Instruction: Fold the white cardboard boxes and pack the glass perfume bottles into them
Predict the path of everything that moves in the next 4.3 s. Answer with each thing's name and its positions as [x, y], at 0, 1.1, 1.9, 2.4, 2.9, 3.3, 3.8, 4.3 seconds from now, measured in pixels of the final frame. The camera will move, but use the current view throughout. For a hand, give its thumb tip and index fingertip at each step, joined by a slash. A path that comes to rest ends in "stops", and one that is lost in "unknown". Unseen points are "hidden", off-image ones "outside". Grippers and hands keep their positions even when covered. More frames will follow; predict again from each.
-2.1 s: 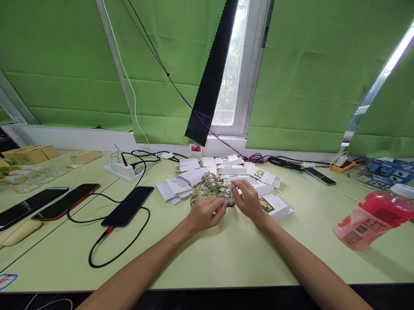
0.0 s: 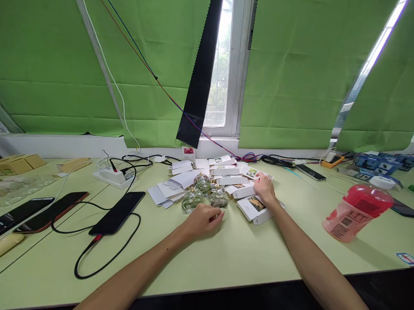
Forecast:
white cardboard perfume box with yellow flower picture: [244, 189] [245, 185] [244, 184] [251, 166] [218, 186] [205, 181] [194, 176] [199, 175]
left hand: [222, 213]/[210, 224] [222, 214]/[211, 225] [222, 213]/[210, 224] [222, 214]/[211, 224] [224, 213]/[224, 215] [212, 195]/[209, 209] [208, 189]/[209, 197] [207, 188]/[206, 202]
right hand: [259, 181]/[255, 176] [264, 175]/[260, 170] [268, 173]/[265, 169] [267, 168]/[269, 166] [243, 179]/[242, 174] [233, 183]/[230, 179] [220, 192]/[215, 191] [224, 189]/[218, 187]

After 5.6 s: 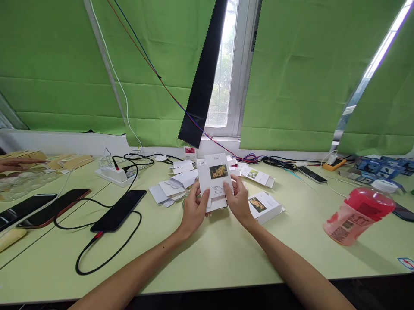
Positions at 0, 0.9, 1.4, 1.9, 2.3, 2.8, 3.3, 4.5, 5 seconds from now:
white cardboard perfume box with yellow flower picture: [215, 180] [222, 179] [226, 180] stops
left hand: [211, 189]/[208, 182] [220, 198]/[206, 176] [221, 200]/[212, 178] [217, 196]/[210, 177] [217, 198]/[212, 179] [217, 198]/[213, 180] [213, 200]/[216, 187] [213, 201]/[214, 194] [213, 201]/[214, 194]
right hand: [224, 182]/[225, 176] [224, 180]/[223, 178] [234, 173]/[226, 172] [236, 170]/[220, 174] [233, 175]/[215, 181] [230, 179]/[217, 183] [234, 175]/[218, 182] [230, 178]/[216, 180] [229, 178]/[214, 181]

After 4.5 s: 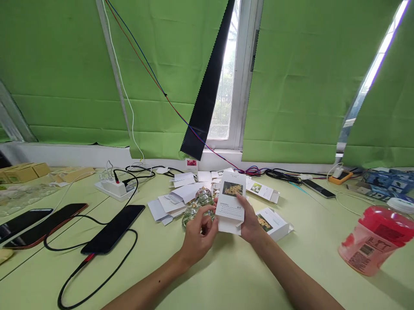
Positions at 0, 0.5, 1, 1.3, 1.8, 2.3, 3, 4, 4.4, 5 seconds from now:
left hand: [216, 219]/[216, 211] [216, 219]/[217, 211] [218, 219]/[218, 204] [216, 220]/[217, 206] [216, 219]/[219, 207] [226, 226]/[216, 205] [226, 225]/[211, 202] [219, 217]/[211, 203] [221, 221]/[215, 204] [221, 220]/[219, 207]
right hand: [233, 194]/[219, 195] [233, 194]/[217, 196] [231, 192]/[219, 199] [233, 191]/[216, 198] [243, 190]/[214, 196] [239, 192]/[217, 196] [229, 198]/[216, 196] [221, 204]/[212, 195] [224, 201]/[215, 193] [225, 200]/[216, 201]

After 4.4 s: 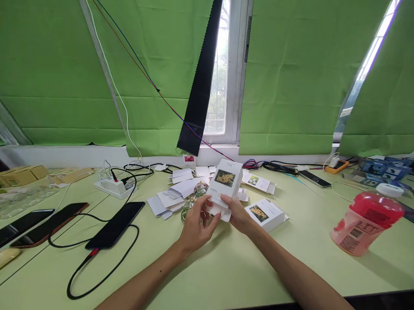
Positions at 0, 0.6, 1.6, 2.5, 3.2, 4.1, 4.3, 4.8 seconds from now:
left hand: [218, 214]/[212, 198] [218, 213]/[215, 200] [213, 209]/[217, 203] [215, 205]/[203, 196] [216, 206]/[211, 187] [216, 204]/[210, 187] [215, 204]/[209, 187] [215, 205]/[206, 186]
right hand: [219, 194]/[212, 187] [220, 194]/[213, 194] [228, 189]/[211, 188] [226, 190]/[216, 188] [229, 192]/[214, 192] [228, 193]/[215, 196] [225, 194]/[215, 194] [222, 197]/[212, 191]

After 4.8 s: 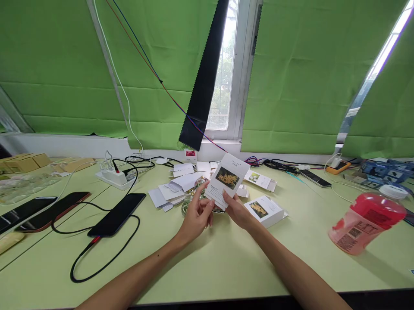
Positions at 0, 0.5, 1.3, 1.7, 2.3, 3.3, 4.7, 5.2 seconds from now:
left hand: [216, 199]/[206, 180] [218, 204]/[208, 180] [223, 209]/[209, 180] [224, 209]/[209, 182] [225, 212]/[214, 183] [224, 215]/[215, 184] [225, 215]/[213, 187] [226, 217]/[213, 188]
right hand: [223, 191]/[212, 185] [221, 193]/[211, 187] [216, 202]/[210, 194] [222, 195]/[215, 184] [228, 186]/[225, 182] [231, 183]/[227, 181] [227, 186]/[225, 182] [226, 188]/[223, 184]

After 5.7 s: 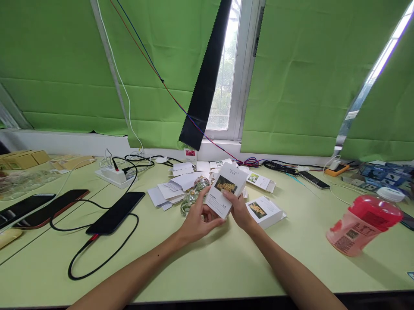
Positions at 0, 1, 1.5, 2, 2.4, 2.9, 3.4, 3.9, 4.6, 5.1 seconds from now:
white cardboard perfume box with yellow flower picture: [226, 189] [222, 194] [219, 199] [215, 204] [217, 196] [229, 182] [235, 176] [239, 177] [237, 180] [229, 185]
left hand: [225, 219]/[212, 187] [221, 217]/[212, 184] [214, 217]/[209, 182] unknown
right hand: [222, 190]/[220, 186] [211, 207]/[213, 189] [209, 209]/[215, 182] [203, 217]/[218, 180] [210, 206]/[223, 178] [225, 191]/[237, 171] [239, 188]/[240, 170] [239, 187]/[243, 172] [232, 181]/[243, 172] [233, 182]/[243, 172]

